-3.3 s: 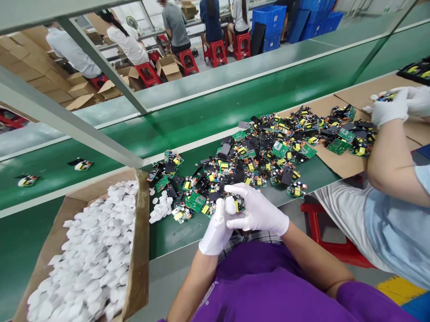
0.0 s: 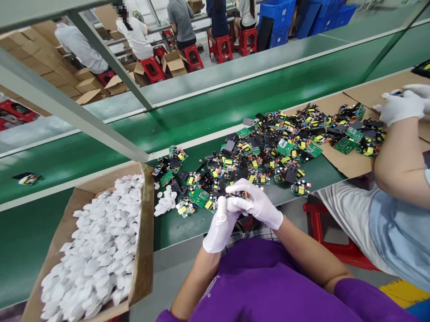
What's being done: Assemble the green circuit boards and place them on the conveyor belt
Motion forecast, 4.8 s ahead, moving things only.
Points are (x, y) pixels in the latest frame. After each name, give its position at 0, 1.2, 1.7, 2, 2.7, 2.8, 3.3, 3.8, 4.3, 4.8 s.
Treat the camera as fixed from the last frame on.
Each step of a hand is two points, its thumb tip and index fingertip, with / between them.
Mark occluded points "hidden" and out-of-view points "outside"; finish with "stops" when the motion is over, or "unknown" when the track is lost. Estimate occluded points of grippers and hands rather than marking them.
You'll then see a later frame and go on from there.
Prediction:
green circuit board with black flap: (237, 197) (243, 196) (236, 196) (222, 152) (192, 121) (142, 143) stops
green circuit board with black flap: hidden hidden hidden hidden hidden hidden hidden (240, 137) (183, 221) (174, 217)
round white pad: (232, 204) (247, 193) (232, 196) (175, 141) (180, 121) (171, 126) stops
left hand: (226, 195)/(241, 210) (238, 191)/(243, 201) (229, 189)/(234, 208) (188, 195)/(203, 186) (186, 199)/(196, 190) (187, 199)/(196, 190) (186, 196)/(198, 190) (196, 196)/(191, 185) (174, 220)/(180, 211) (163, 217)/(162, 211)
right hand: (234, 200)/(227, 193) (235, 207)/(232, 185) (229, 207)/(226, 185) (225, 165)/(218, 143) (214, 128)/(217, 126) (224, 137)/(224, 134) (230, 134)/(232, 133) (232, 133)/(237, 138) (202, 193)/(191, 180) (174, 200)/(174, 200)

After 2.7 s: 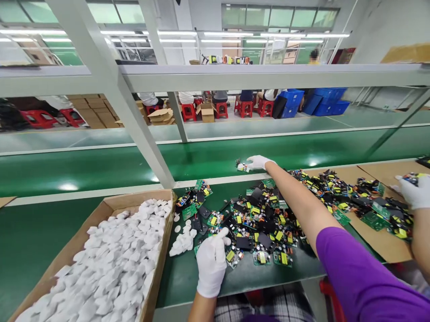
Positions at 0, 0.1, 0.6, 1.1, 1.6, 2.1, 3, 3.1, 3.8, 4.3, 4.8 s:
green circuit board with black flap: (243, 166) (197, 175) stops
green circuit board with black flap: hidden hidden hidden (284, 190) (208, 267) (193, 259) (198, 260) (206, 251) (280, 256) (287, 257) (289, 259)
left hand: (218, 240)/(226, 231) (220, 240)/(227, 232) (220, 237)/(227, 232) (229, 240)/(223, 224) (202, 263)/(206, 253) (184, 256)/(183, 247) (187, 246)/(188, 240) (200, 241)/(204, 236) (273, 240)/(279, 253) (281, 243)/(286, 246) (286, 252)/(292, 258)
right hand: (245, 171)/(247, 170) (254, 182)/(253, 178) (263, 181)/(264, 180) (279, 185)/(279, 190) (239, 238)/(229, 220) (199, 237)/(196, 237) (225, 262)/(219, 251) (235, 266)/(228, 252) (286, 256)/(286, 248) (287, 264)/(290, 241) (289, 267)/(284, 245)

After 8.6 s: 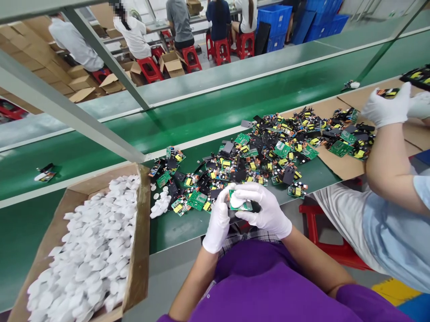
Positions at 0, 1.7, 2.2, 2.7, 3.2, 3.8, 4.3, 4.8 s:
round white pad: (236, 200) hidden hidden hidden hidden (236, 209) hidden hidden

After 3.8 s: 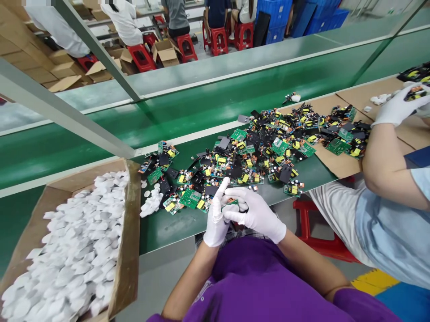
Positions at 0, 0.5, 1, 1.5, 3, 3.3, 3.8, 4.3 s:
green circuit board with black flap: (231, 207) (230, 208) (230, 201) (229, 201) (231, 206) (232, 207) (234, 204) (214, 220)
round white pad: (230, 209) hidden hidden hidden (229, 205) (229, 206) (231, 204) (212, 217)
left hand: (216, 196)/(227, 181) (224, 192)/(237, 189) (221, 192)/(230, 184) (230, 189)/(232, 179) (239, 202)/(228, 178) (240, 211)/(227, 180) (227, 195)/(230, 180) (194, 211)/(211, 189)
right hand: (225, 211)/(223, 197) (227, 206)/(226, 203) (230, 200)/(223, 192) (233, 196)/(224, 189) (228, 217)/(219, 198) (228, 219)/(220, 197) (229, 215)/(220, 197) (214, 232)/(198, 212)

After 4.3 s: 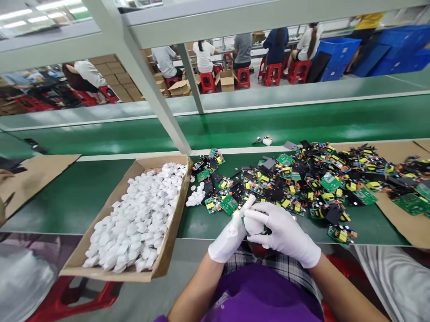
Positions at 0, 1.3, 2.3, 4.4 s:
green circuit board with black flap: (254, 227) (201, 217) (204, 208) (280, 218)
left hand: (242, 211)/(256, 198) (201, 209)/(199, 201) (201, 194)/(196, 188) unknown
right hand: (249, 239)/(240, 213) (198, 199)/(190, 193) (201, 182)/(195, 172) (285, 216)/(282, 202)

